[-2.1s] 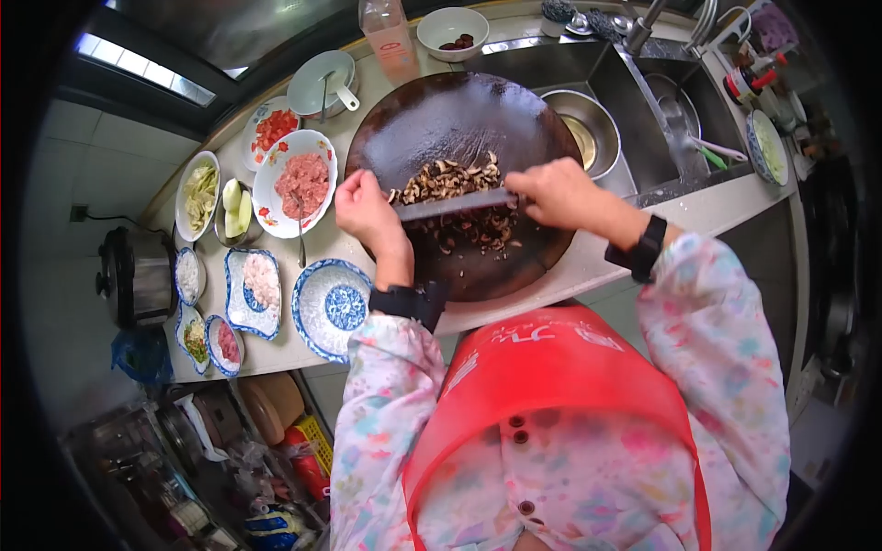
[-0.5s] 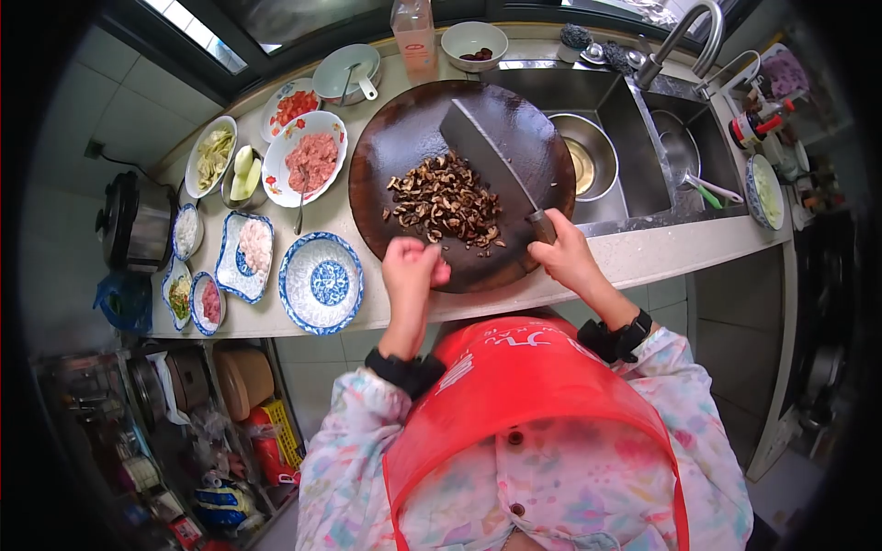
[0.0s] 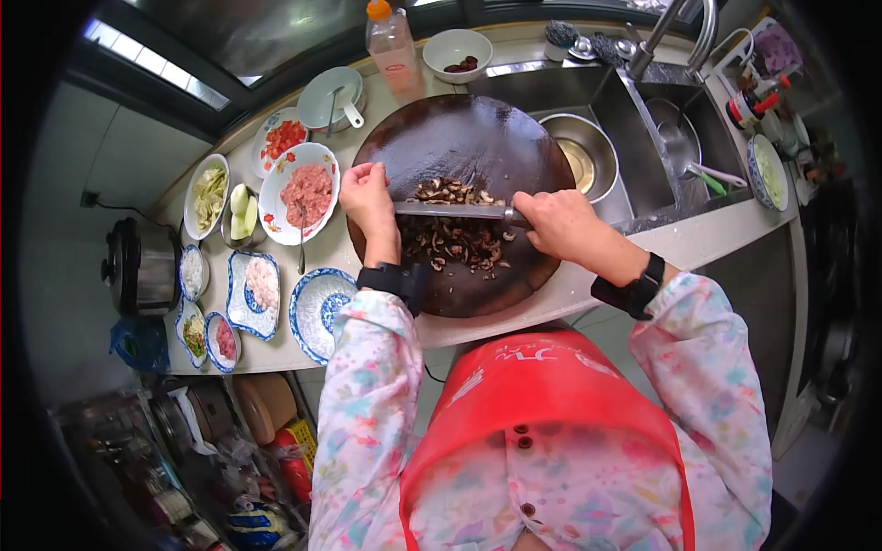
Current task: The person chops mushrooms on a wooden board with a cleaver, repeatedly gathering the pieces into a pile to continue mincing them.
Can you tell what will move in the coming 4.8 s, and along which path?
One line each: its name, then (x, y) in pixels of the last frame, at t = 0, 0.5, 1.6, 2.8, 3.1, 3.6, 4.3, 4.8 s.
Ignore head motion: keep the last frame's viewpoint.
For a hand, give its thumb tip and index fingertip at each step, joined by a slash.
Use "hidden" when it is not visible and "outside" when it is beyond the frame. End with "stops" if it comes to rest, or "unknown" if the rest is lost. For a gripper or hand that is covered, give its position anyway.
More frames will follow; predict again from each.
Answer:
steel cleaver with dark handle: (458, 211) (466, 193) (465, 214) (469, 198) (465, 203) (471, 193) (473, 192) (467, 209)
left hand: (380, 159)/(375, 161) (383, 156)/(378, 159) (380, 161)/(378, 162) (394, 137)/(390, 139) (385, 147)/(383, 149) (396, 129)/(393, 132) (398, 133)/(394, 135) (397, 151)/(394, 154)
right hand: (531, 227)/(529, 210) (540, 207)/(540, 193) (541, 227)/(539, 211) (541, 222)/(545, 207) (544, 224)/(544, 209) (543, 220)/(547, 204) (545, 224)/(547, 208) (541, 239)/(546, 219)

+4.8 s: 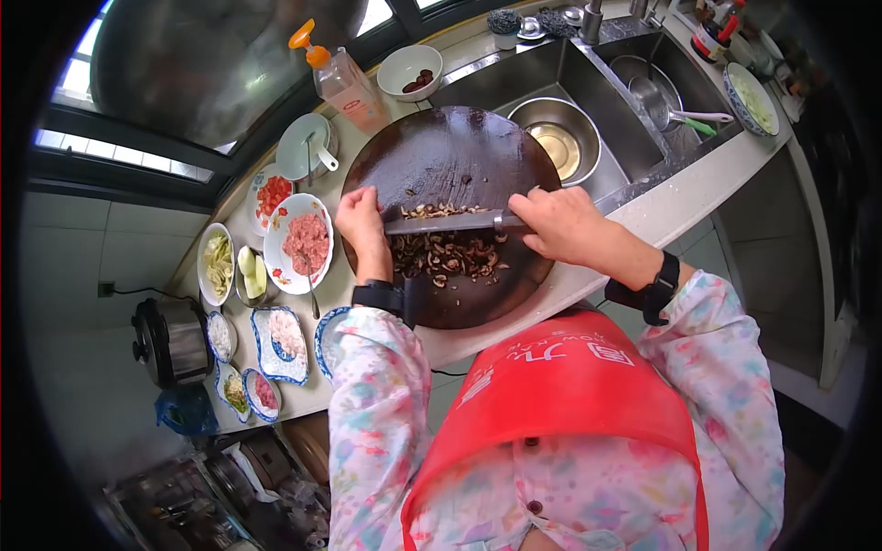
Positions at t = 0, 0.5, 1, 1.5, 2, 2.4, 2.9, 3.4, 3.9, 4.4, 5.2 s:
steel cleaver with dark handle: (451, 223) (457, 230) (456, 261) (446, 235) (441, 235) (446, 230) (534, 189) (467, 205) (451, 252) (452, 252) (443, 266)
pile of chopped mushrooms: (445, 245) (445, 245) (445, 245) (445, 245) (445, 245) (445, 245) (430, 239) (433, 238) (427, 232) stops
left hand: (374, 184)/(372, 187) (365, 198)/(364, 200) (353, 234)/(354, 235) (350, 219)/(350, 221) (350, 217)/(349, 220) (332, 233)/(332, 231) (501, 284)/(506, 270) (398, 234)/(400, 229) (355, 223)/(355, 215) (355, 231)/(357, 222) (343, 251)/(346, 244)
right hand: (528, 236)/(527, 215) (531, 240)/(533, 219) (536, 257)/(538, 237) (526, 213)/(521, 198) (520, 218)/(517, 205) (534, 221)/(535, 208) (572, 252)/(581, 245) (510, 279)/(523, 266) (520, 261)/(524, 245) (528, 254)/(529, 236) (530, 260)/(528, 244)

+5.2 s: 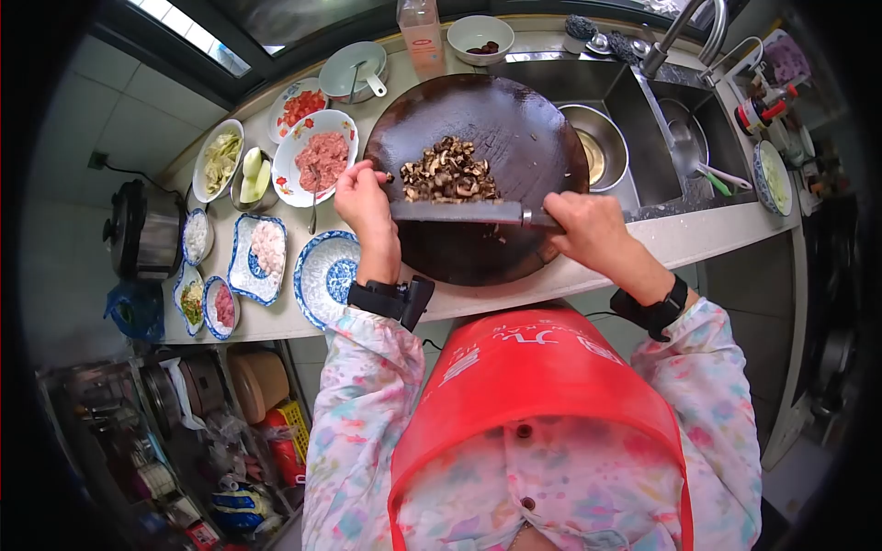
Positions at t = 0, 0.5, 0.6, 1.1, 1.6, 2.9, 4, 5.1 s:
steel cleaver with dark handle: (467, 212) (472, 186) (471, 171) (471, 183) (506, 155) (484, 199) (477, 219) (482, 170)
left hand: (367, 171)/(371, 165) (371, 147)/(379, 146) (372, 143)/(378, 142) (376, 158)/(382, 157) (389, 210)/(381, 194) (399, 154)/(397, 152) (381, 167)/(384, 164) (389, 140)/(387, 138)
right hand: (553, 231)/(557, 214) (561, 189)/(561, 176) (554, 171)/(554, 159) (559, 178)/(556, 167) (587, 192)/(587, 180) (558, 219)/(559, 203) (559, 234)/(562, 220) (558, 170)/(555, 161)

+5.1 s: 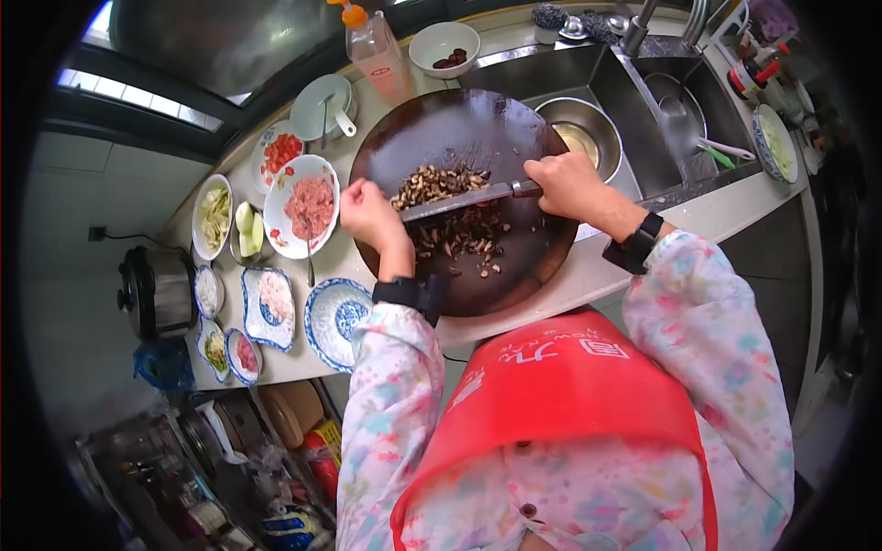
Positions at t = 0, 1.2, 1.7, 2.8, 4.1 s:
steel cleaver with dark handle: (464, 201) (470, 232) (484, 239) (475, 225) (536, 161)
left hand: (366, 185)/(364, 182) (376, 218)/(373, 216) (390, 232)/(387, 229) (378, 205)/(377, 203) (401, 260)/(385, 248)
right hand: (543, 187)/(539, 178) (558, 210)/(552, 199) (564, 212)/(560, 199) (531, 228)/(557, 203) (594, 223)/(598, 216)

